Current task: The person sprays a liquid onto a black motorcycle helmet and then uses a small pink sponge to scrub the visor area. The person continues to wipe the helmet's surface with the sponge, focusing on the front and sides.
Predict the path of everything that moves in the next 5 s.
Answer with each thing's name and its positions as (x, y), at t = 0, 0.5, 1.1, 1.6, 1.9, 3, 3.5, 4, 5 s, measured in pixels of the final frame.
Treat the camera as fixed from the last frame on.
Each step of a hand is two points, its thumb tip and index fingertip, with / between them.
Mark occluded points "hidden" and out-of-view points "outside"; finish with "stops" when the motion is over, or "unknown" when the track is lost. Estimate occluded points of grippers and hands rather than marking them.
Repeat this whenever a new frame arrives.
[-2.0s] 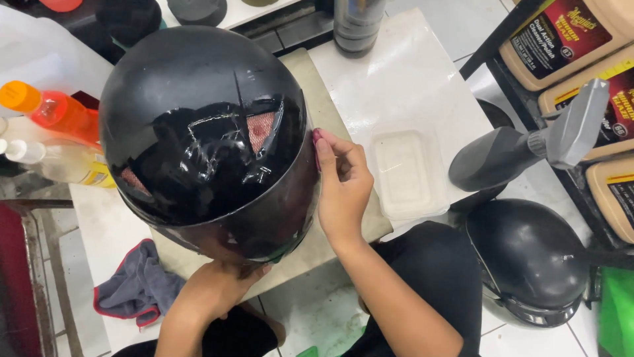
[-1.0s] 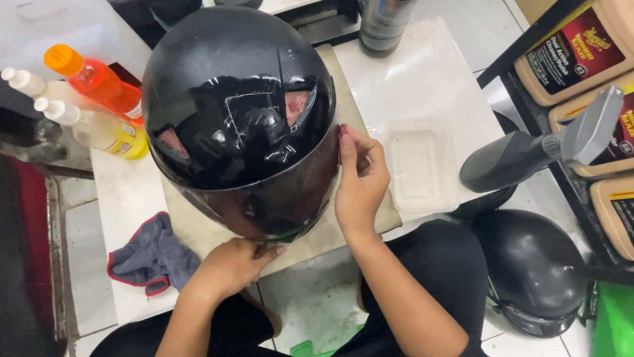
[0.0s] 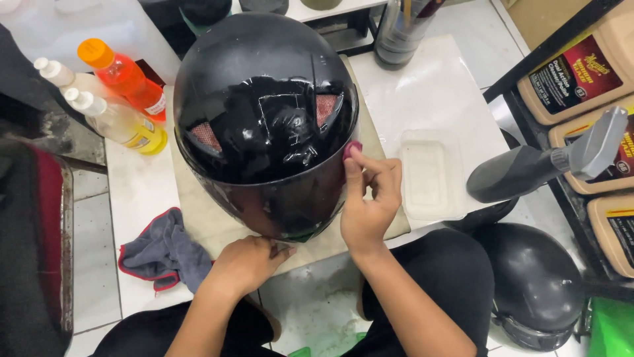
small pink sponge: (353, 151) (311, 181) (275, 200) (274, 209) (323, 177) (280, 210) (283, 212) (288, 210) (304, 208)
left hand: (293, 249)/(273, 261) (287, 250)/(265, 260) (278, 258)/(258, 244) (276, 256)/(256, 242) (278, 253)/(255, 238) (280, 253)/(259, 241) (282, 249)/(259, 239) (279, 252)/(259, 235) (281, 249)/(260, 249)
right hand: (351, 161)/(352, 153) (307, 187)/(302, 184) (280, 204)/(260, 209) (285, 213)/(267, 218) (320, 185)/(318, 180) (287, 211)/(272, 219) (289, 217)/(272, 224) (291, 214)/(277, 222) (307, 214)/(294, 217)

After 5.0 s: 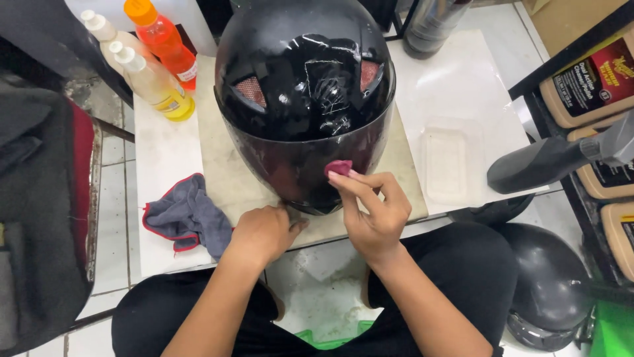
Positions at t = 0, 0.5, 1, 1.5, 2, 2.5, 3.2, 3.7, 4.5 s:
small pink sponge: (339, 169) (330, 186) (321, 195) (316, 200) (318, 200) (324, 193) (372, 160) (379, 158) (389, 137)
left hand: (301, 220)/(278, 220) (300, 222)/(277, 224) (299, 227)/(280, 214) (300, 229)/(280, 214) (300, 224)/(277, 216) (300, 222)/(276, 224) (302, 220)/(273, 224) (302, 221)/(273, 230) (304, 222)/(293, 228)
right hand: (339, 175)/(329, 175) (333, 188)/(319, 190) (326, 197)/(314, 202) (322, 202)/(310, 208) (323, 202)/(313, 208) (329, 197)/(321, 202) (370, 165)/(369, 169) (377, 164)/(379, 165) (391, 139)/(389, 138)

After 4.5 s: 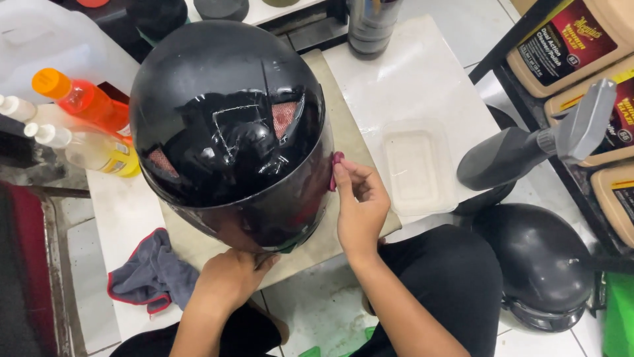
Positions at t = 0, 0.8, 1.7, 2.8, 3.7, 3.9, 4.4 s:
small pink sponge: (337, 164) (317, 171) (304, 185) (335, 142) (335, 135) (335, 146) (335, 143)
left hand: (276, 256)/(270, 261) (276, 258)/(263, 265) (276, 259)/(258, 270) (273, 260)/(250, 267) (275, 257)/(255, 270) stops
right hand: (338, 166)/(338, 163) (313, 184)/(316, 179) (301, 197)/(301, 196) (337, 148)/(341, 132) (340, 135)/(339, 122) (339, 146)/(339, 135) (339, 144)/(339, 131)

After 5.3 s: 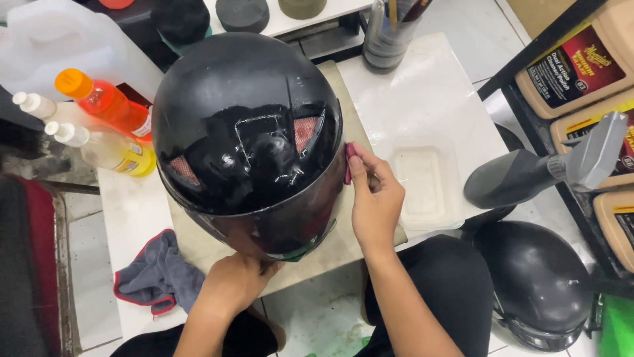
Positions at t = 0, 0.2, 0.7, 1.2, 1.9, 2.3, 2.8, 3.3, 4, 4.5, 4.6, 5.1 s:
small pink sponge: (350, 157) (349, 138) (349, 142) (350, 146) (351, 170) (348, 187) (347, 176) (249, 246) (236, 240) (216, 238) (220, 252) (206, 253)
left hand: (280, 262)/(264, 268) (281, 262)/(261, 271) (281, 262)/(260, 272) (281, 262)/(258, 270) (281, 261)/(260, 270) (280, 262)/(256, 271) (281, 263)/(258, 262) (267, 278)/(250, 256) (210, 272)/(215, 270) (234, 260)/(189, 225) (232, 260)/(188, 226) (211, 263)/(203, 231)
right hand: (354, 159)/(354, 144) (354, 138)/(350, 126) (354, 144)/(350, 130) (354, 145)/(349, 135) (355, 171)/(350, 162) (353, 184)/(354, 173) (350, 183)/(356, 168) (254, 245)/(242, 247) (245, 242)/(232, 240) (226, 238)/(209, 241) (235, 248)/(208, 255) (219, 254)/(203, 255)

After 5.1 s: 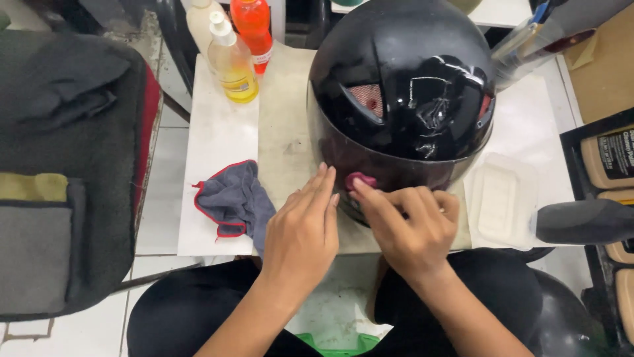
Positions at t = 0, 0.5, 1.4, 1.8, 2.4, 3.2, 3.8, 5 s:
small pink sponge: (360, 182) (360, 168) (355, 168) (337, 159) (328, 137) (319, 122) (311, 124) (328, 175)
left hand: (337, 197)/(333, 165) (334, 195)/(333, 194) (365, 188)/(349, 151) (347, 172)/(332, 145) (333, 150)/(319, 122) (320, 129)/(310, 103) (309, 135)/(306, 111) (329, 187)/(316, 165)
right hand: (372, 187)/(356, 183) (363, 175)/(367, 171) (367, 183)/(367, 185) (419, 198)/(423, 207) (407, 201)/(400, 212) (416, 195)/(410, 208) (412, 197)/(407, 207) (417, 203)/(407, 219)

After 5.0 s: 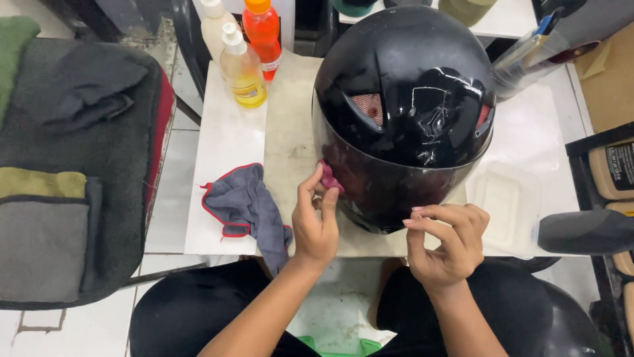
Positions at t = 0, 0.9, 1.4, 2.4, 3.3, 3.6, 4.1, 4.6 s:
small pink sponge: (330, 178) (325, 173) (334, 181) (357, 171) (366, 174) (365, 173) (405, 184) (406, 180)
left hand: (331, 190)/(319, 168) (326, 184)/(315, 165) (338, 192)/(323, 172) (371, 189)/(356, 164) (382, 192)/(367, 168) (381, 191)/(365, 167) (417, 200)/(414, 182) (418, 195)/(415, 179)
right hand: (415, 207)/(405, 223) (410, 211)/(400, 227) (411, 211)/(400, 226) (408, 214)/(400, 228) (407, 212)/(398, 226) (410, 211)/(401, 225) (430, 212)/(418, 227) (448, 218)/(437, 231)

